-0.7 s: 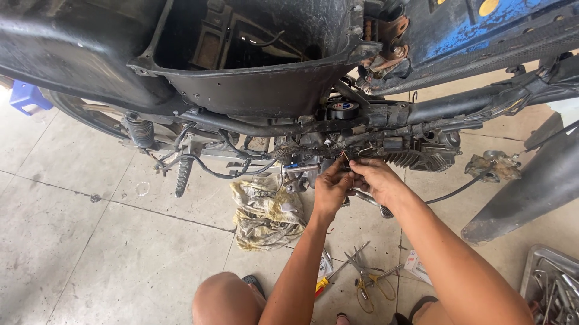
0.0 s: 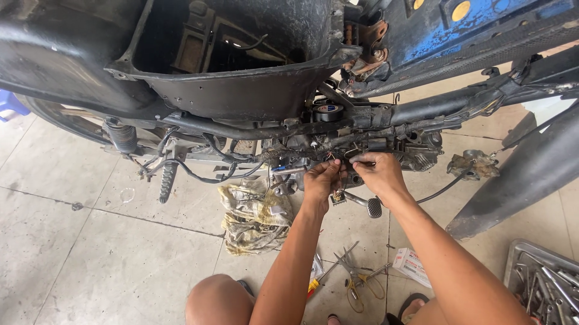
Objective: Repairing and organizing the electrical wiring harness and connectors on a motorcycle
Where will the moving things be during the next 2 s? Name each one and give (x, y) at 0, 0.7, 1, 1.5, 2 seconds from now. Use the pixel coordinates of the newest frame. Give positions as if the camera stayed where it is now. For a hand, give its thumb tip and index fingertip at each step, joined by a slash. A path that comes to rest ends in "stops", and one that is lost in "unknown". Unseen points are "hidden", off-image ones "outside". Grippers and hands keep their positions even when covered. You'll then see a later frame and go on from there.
right hand: (357, 168)/(352, 162) (345, 167)/(342, 165) (340, 166)/(338, 164) (349, 167)/(346, 166) (357, 177)/(355, 173)

